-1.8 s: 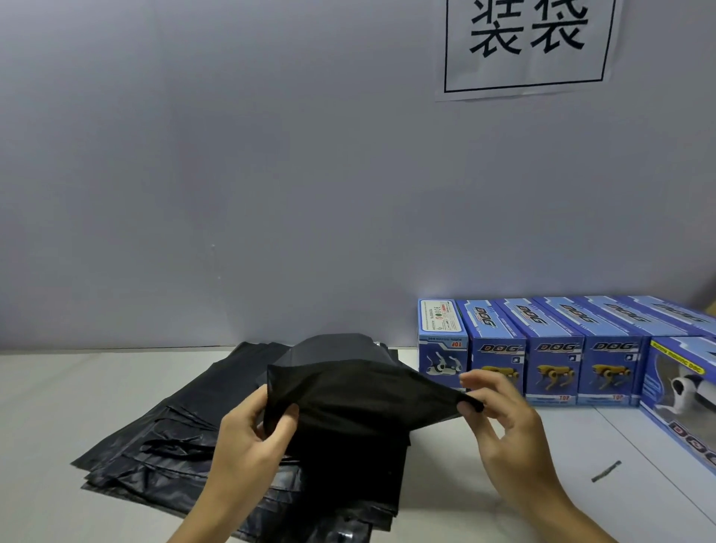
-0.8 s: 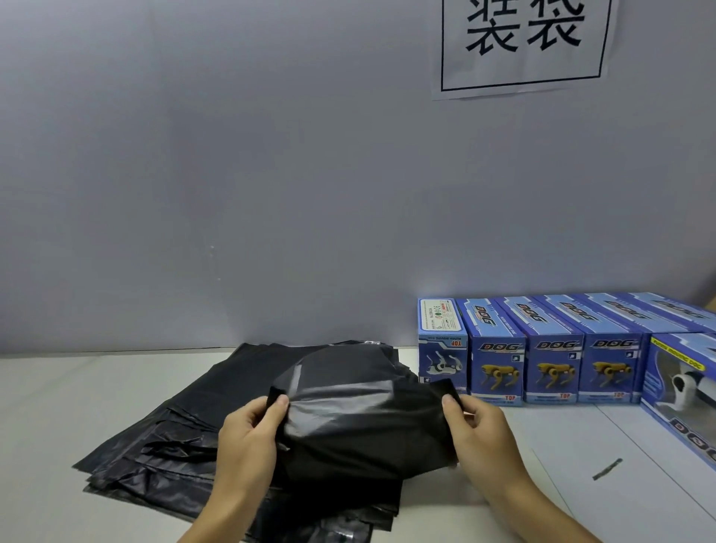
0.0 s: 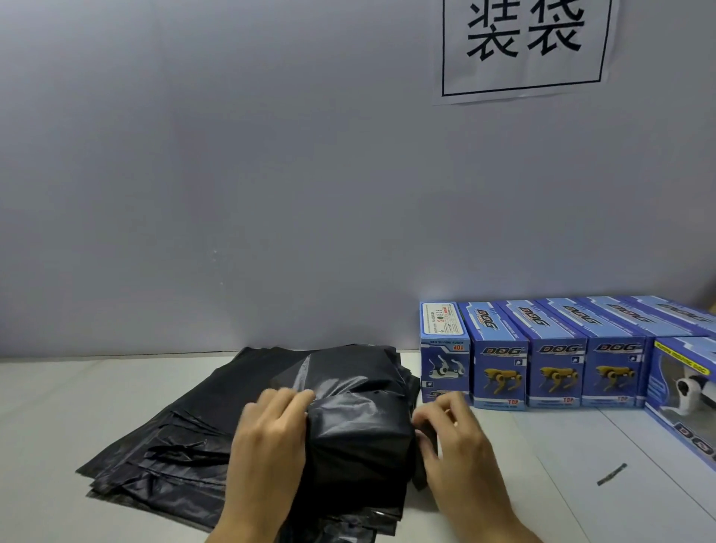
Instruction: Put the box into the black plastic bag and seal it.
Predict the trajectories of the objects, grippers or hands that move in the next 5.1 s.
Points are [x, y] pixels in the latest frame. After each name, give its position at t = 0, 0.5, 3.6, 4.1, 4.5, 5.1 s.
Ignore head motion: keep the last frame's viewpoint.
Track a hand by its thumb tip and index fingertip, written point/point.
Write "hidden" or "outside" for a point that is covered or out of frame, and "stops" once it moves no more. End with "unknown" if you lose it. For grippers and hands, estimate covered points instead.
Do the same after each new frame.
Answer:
blue toy dog box: [686, 397] [686, 397] hidden [602, 406] [474, 448] [460, 416]
left hand: [297, 435]/[308, 407] [321, 407]/[337, 412] unknown
right hand: [412, 448]/[409, 431] [407, 413]/[405, 453] unknown

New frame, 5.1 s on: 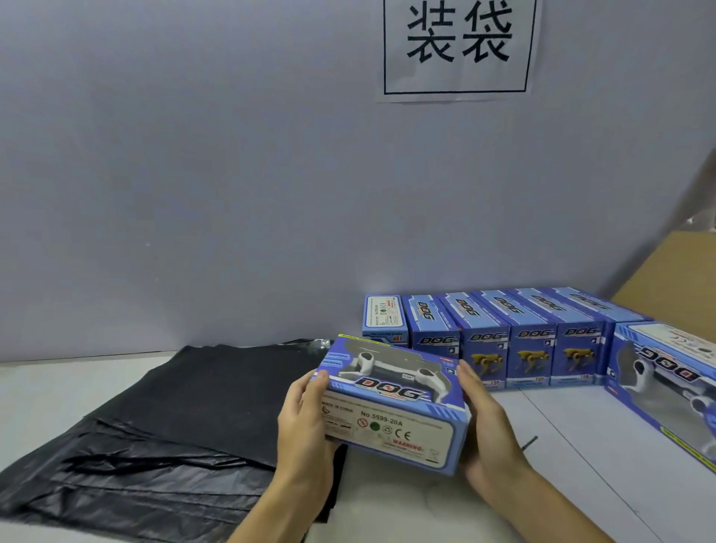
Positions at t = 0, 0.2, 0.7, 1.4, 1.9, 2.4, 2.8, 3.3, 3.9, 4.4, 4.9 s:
blue toy dog box: [392, 403] [412, 405] [448, 413] [446, 408] [434, 402] [359, 386] [362, 436] [358, 417] [349, 419] [351, 419] [356, 421]
black plastic bag: [218, 403] [218, 403] [218, 403] [217, 413] [205, 411] [155, 409] [163, 410] [172, 407] [163, 407] [166, 404] [172, 391]
left hand: [326, 374]/[335, 374] [344, 371]/[354, 382] [308, 419]/[302, 393] [282, 431]/[289, 410] [260, 410]/[268, 406] [271, 412]/[288, 402] [257, 403]/[267, 371] [274, 416]/[288, 365] [287, 419]/[306, 358] [313, 430]/[317, 367] [289, 394]/[305, 372]
right hand: [452, 366]/[443, 356] [462, 372]/[467, 353] [490, 368]/[493, 355] [493, 364]/[485, 359] [480, 368]/[462, 374] [410, 360]/[386, 367] [404, 381]/[391, 383] [413, 371]/[421, 367] [395, 376]/[409, 372] [394, 378]/[410, 374] [393, 382]/[408, 379]

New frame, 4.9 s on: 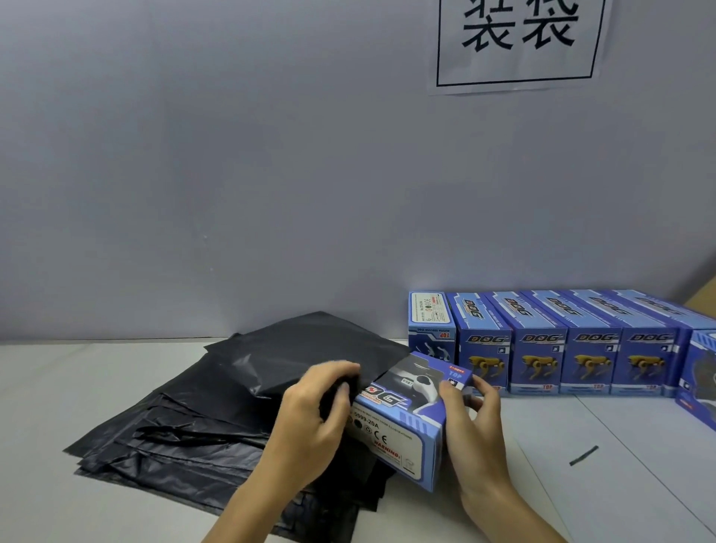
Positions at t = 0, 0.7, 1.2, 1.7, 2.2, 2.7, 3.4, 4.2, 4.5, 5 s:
blue toy dog box: [405, 414] [412, 427] [390, 428] [398, 418] hidden hidden hidden hidden hidden hidden
black plastic bag: [308, 358] [342, 371] [320, 373] [342, 377] [371, 386] [354, 386] [326, 407] [337, 413] [334, 410] [330, 392]
left hand: [342, 382]/[357, 363] [340, 368]/[343, 344] [311, 348]/[318, 360] [330, 362]/[341, 376] [349, 366]/[367, 382] [327, 366]/[344, 380] [268, 367]/[241, 375] [288, 378]/[302, 380] [252, 449]/[293, 465] [271, 439]/[288, 435]
right hand: [443, 378]/[458, 377] [442, 375]/[463, 372] [407, 384]/[426, 374] [393, 398]/[417, 362] [409, 406]/[421, 375] [387, 417]/[387, 404] [404, 410]/[410, 384] [451, 417]/[422, 415] [432, 447]/[403, 425] [432, 425]/[414, 422]

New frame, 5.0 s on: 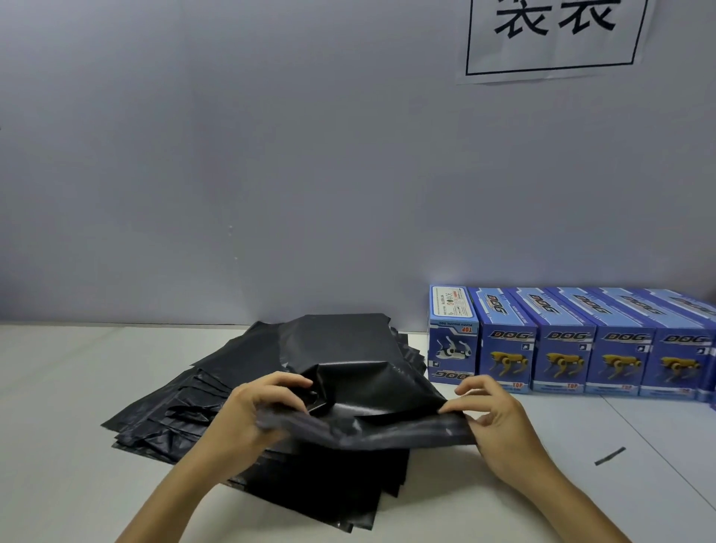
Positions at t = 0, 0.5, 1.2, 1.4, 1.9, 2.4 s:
left hand: [295, 424]/[312, 421] [291, 378]/[308, 372] [300, 379]/[299, 403] [307, 384]/[295, 411] [312, 389]/[324, 382] [323, 374]/[327, 399]
right hand: [453, 419]/[436, 415] [443, 389]/[434, 383] [434, 396]/[438, 428] [425, 402]/[428, 432] [419, 399]/[408, 386] [393, 383]/[403, 370]

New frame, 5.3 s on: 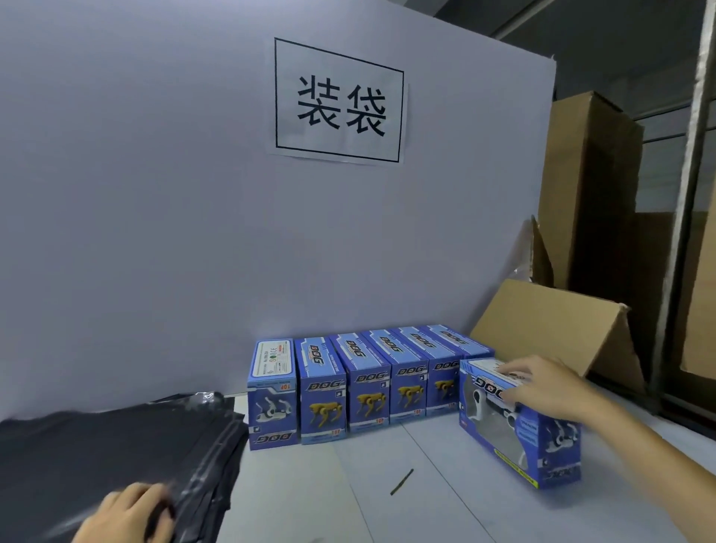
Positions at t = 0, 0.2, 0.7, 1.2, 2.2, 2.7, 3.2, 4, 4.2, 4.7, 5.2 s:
blue toy dog box: hidden [478, 436] [219, 478] [184, 478] [266, 435] [205, 450] [215, 506] [185, 499] [185, 501] [188, 500] [201, 489]
black plastic bag: [112, 465] [112, 465] [112, 465] [112, 465] [17, 504] outside outside outside outside [5, 494] [7, 482]

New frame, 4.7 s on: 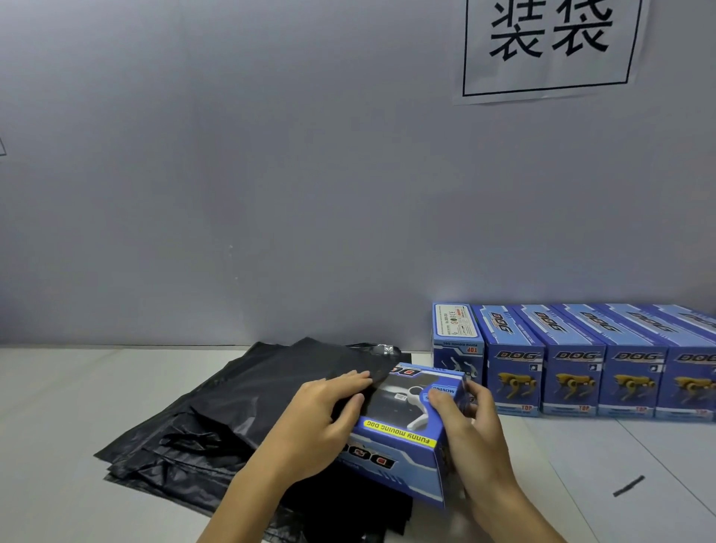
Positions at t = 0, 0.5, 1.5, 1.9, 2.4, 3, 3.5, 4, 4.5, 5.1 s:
black plastic bag: [296, 386] [305, 378] [338, 361] [332, 355] [371, 371] [359, 388] [341, 401] [337, 411] [338, 408] [352, 409]
left hand: [356, 392]/[373, 371] [382, 390]/[391, 362] [338, 353]/[351, 365] [326, 347]/[344, 362] [363, 374]/[369, 384] [349, 372]/[340, 379] [399, 429]/[394, 359] [335, 423]/[347, 372] [307, 434]/[315, 359] [279, 431]/[302, 391]
right hand: [429, 388]/[445, 384] [424, 387]/[448, 375] [418, 391]/[431, 376] [408, 401]/[421, 379] [404, 415]/[430, 377] [405, 434]/[399, 444] [404, 433]/[421, 393] [382, 457]/[384, 411] [383, 443]/[402, 397] [460, 431]/[454, 411]

